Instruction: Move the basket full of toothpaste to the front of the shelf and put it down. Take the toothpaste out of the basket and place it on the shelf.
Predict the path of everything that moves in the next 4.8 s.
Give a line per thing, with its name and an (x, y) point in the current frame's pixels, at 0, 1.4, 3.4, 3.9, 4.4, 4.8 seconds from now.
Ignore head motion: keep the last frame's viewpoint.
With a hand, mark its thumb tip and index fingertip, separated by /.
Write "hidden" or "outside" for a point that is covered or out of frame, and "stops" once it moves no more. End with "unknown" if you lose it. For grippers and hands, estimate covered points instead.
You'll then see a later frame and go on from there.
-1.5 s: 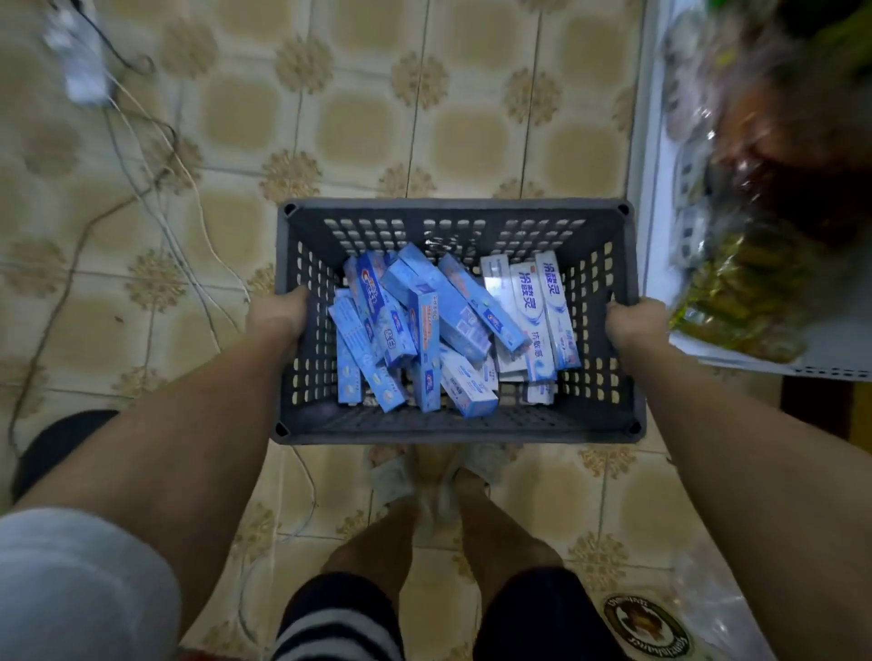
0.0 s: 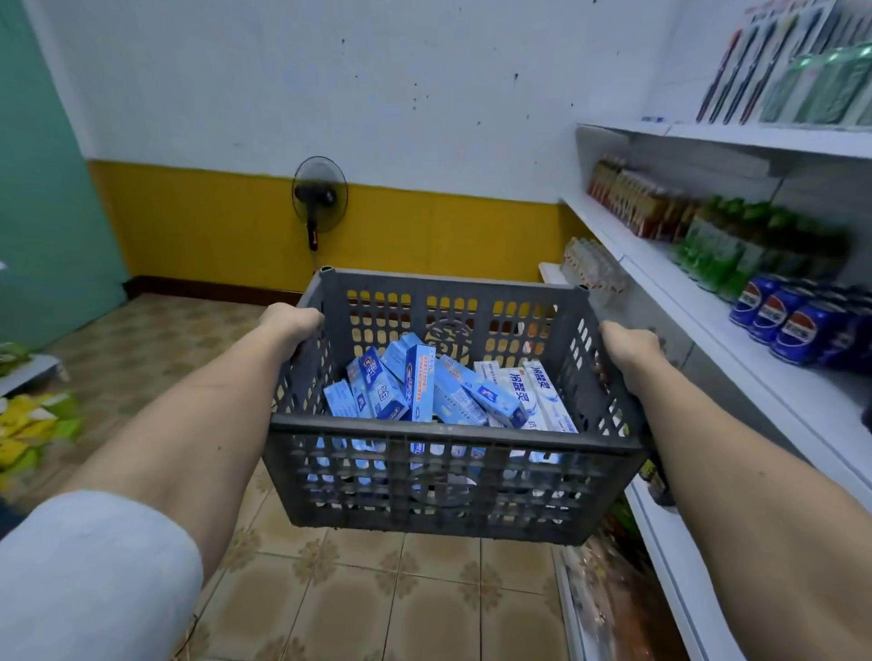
dark gray plastic basket: (452, 406) (452, 275) (498, 336) (499, 380) (502, 371) (502, 371)
left hand: (316, 323)/(313, 332) (398, 233)/(388, 244) (508, 294)/(507, 293) unknown
right hand: (599, 324)/(605, 349) (512, 231)/(520, 247) (514, 320)/(505, 327) (506, 362)/(505, 363) (513, 354)/(517, 357) (498, 349)/(499, 353)

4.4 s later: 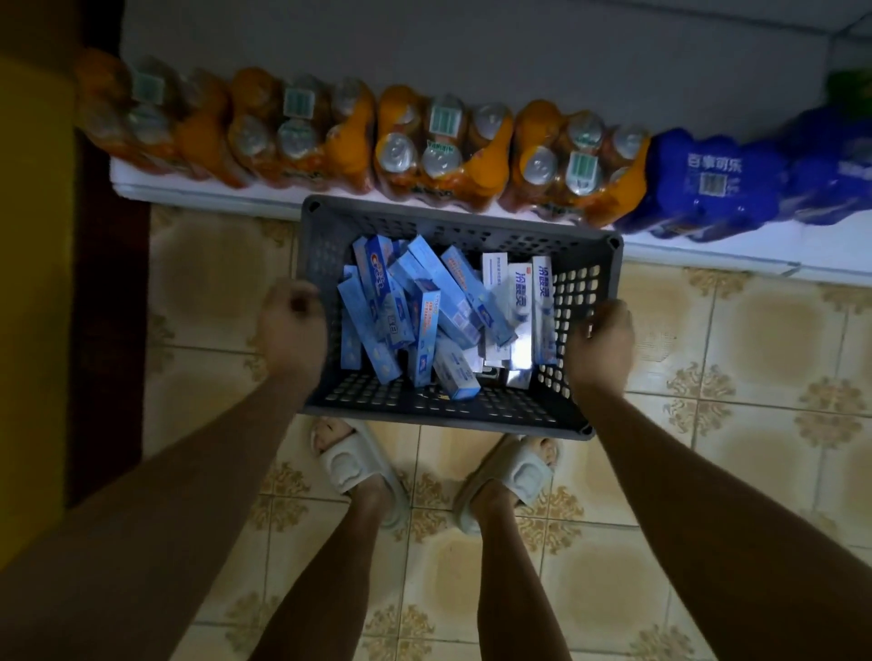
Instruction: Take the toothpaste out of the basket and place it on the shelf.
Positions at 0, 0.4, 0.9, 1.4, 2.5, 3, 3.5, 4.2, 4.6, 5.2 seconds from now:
blue Crest toothpaste box: (424, 335) (424, 335) (447, 323) (437, 323) (469, 344) hidden hidden hidden hidden hidden
blue Crest toothpaste box: (388, 292) (388, 292) (388, 292) (388, 292) (367, 317) hidden hidden hidden hidden hidden
left hand: (306, 299)/(312, 294) (399, 356)/(395, 344) (386, 332)/(386, 326) (429, 310)/(436, 318) (400, 319)/(383, 320) unknown
right hand: (584, 319)/(597, 306) (433, 344)/(444, 338) (453, 304)/(459, 311) (420, 290)/(428, 297) (427, 342)/(444, 329) unknown

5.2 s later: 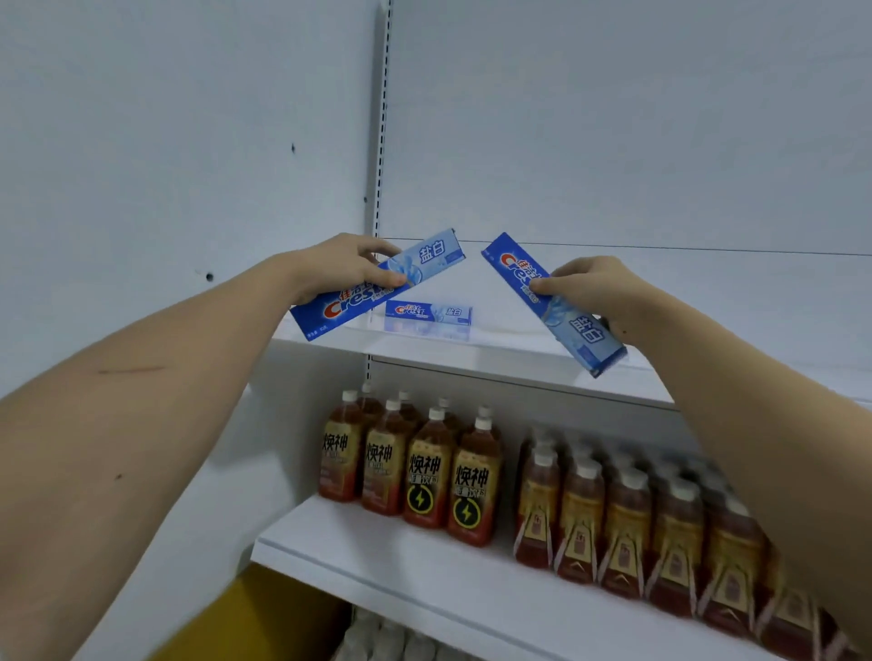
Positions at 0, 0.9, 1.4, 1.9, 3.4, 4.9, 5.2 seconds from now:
blue Crest toothpaste box: (553, 304) (498, 310) (500, 320) stops
blue Crest toothpaste box: (379, 284) (406, 306) stops
left hand: (407, 279)/(404, 257) (418, 313)/(428, 303) (437, 290)/(439, 284) (460, 239)/(465, 261) outside outside outside
right hand: (526, 283)/(542, 287) (508, 318)/(516, 309) (508, 295)/(517, 295) (525, 260)/(532, 274) outside outside outside

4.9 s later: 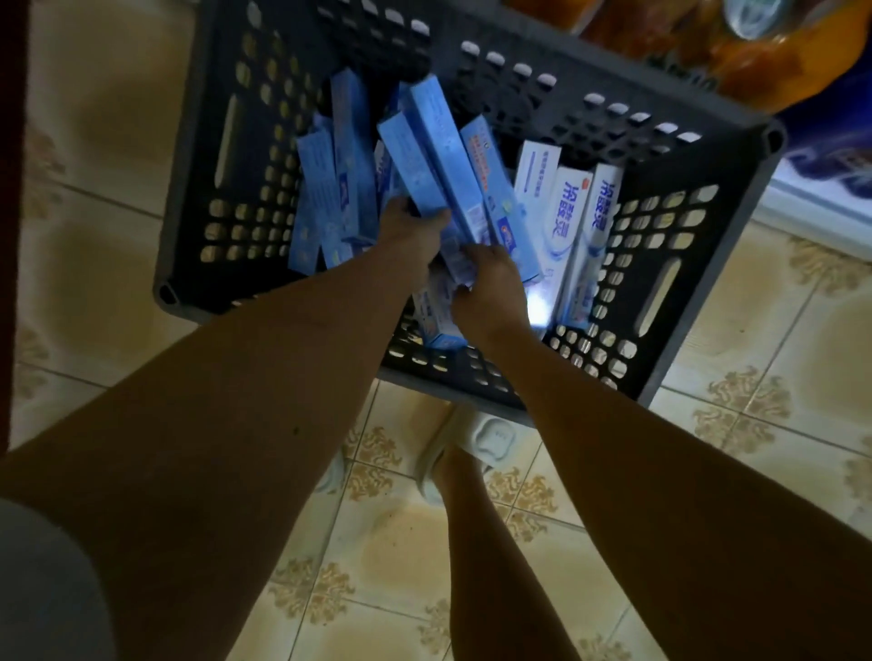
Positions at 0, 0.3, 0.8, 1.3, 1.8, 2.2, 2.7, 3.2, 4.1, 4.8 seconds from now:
blue Crest toothpaste box: (424, 191) (427, 191) (401, 200) (377, 238) (180, 138) hidden hidden hidden hidden hidden
blue Crest toothpaste box: (500, 199) (501, 182) (492, 177) (551, 145) hidden hidden hidden hidden hidden hidden
left hand: (454, 210)/(434, 207) (444, 196)/(422, 196) (385, 149)/(411, 174) (391, 203)/(403, 218) unknown
right hand: (467, 286)/(462, 250) (522, 244)/(507, 223) (497, 218)/(534, 192) (567, 218)/(542, 224) unknown

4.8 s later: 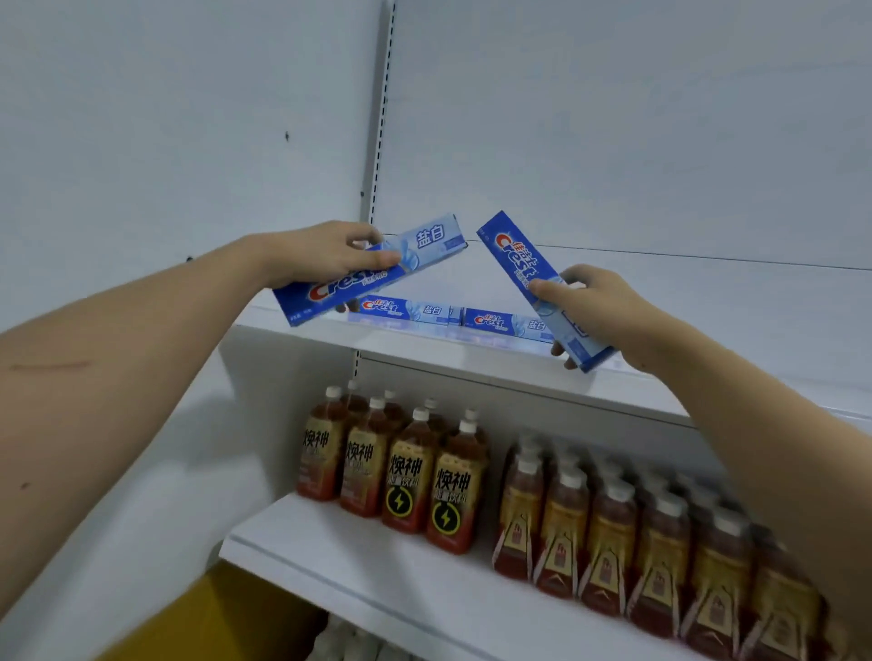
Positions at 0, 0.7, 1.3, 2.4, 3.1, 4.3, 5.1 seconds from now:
blue Crest toothpaste box: (371, 270) (384, 299) (384, 306) stops
blue Crest toothpaste box: (546, 290) (511, 317) (508, 324) stops
left hand: (404, 256)/(391, 263) (396, 299)/(401, 293) (408, 298)/(413, 292) (469, 311)/(483, 318) outside outside outside
right hand: (527, 281)/(544, 291) (512, 321)/(511, 308) (508, 314)/(507, 306) (604, 330)/(585, 317) outside outside outside

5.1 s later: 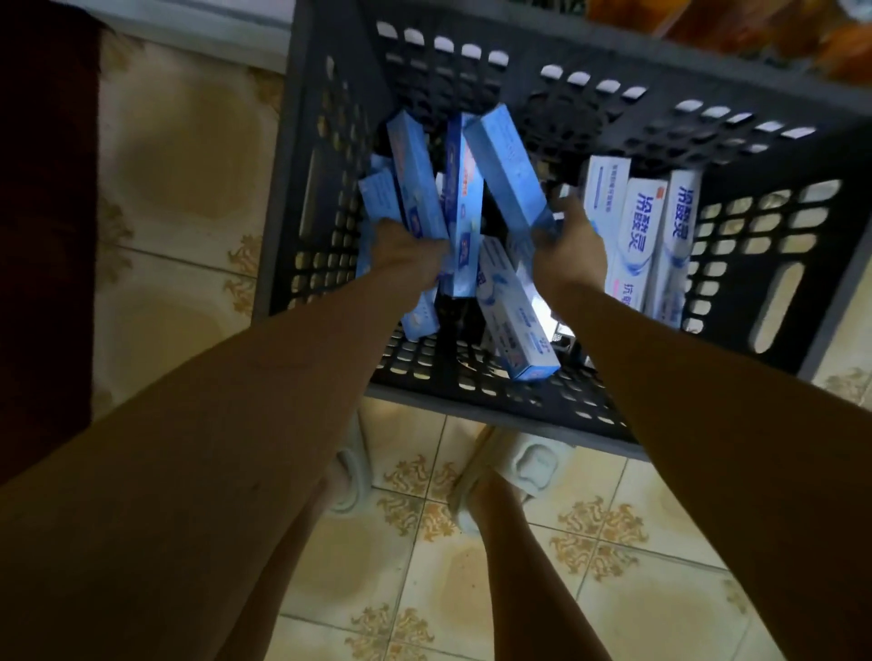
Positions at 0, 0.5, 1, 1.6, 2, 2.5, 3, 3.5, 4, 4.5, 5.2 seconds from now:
blue Crest toothpaste box: (421, 194) (444, 234) (426, 189) (341, 181) hidden hidden hidden hidden hidden hidden hidden
blue Crest toothpaste box: (515, 184) (540, 230) (552, 227) (608, 262) hidden hidden hidden hidden hidden hidden hidden
left hand: (454, 243)/(424, 239) (468, 297)/(451, 282) (468, 206)/(458, 219) (305, 70)/(408, 197) unknown
right hand: (544, 231)/(551, 208) (572, 235)/(534, 271) (552, 205)/(496, 255) (579, 157)/(526, 237) unknown

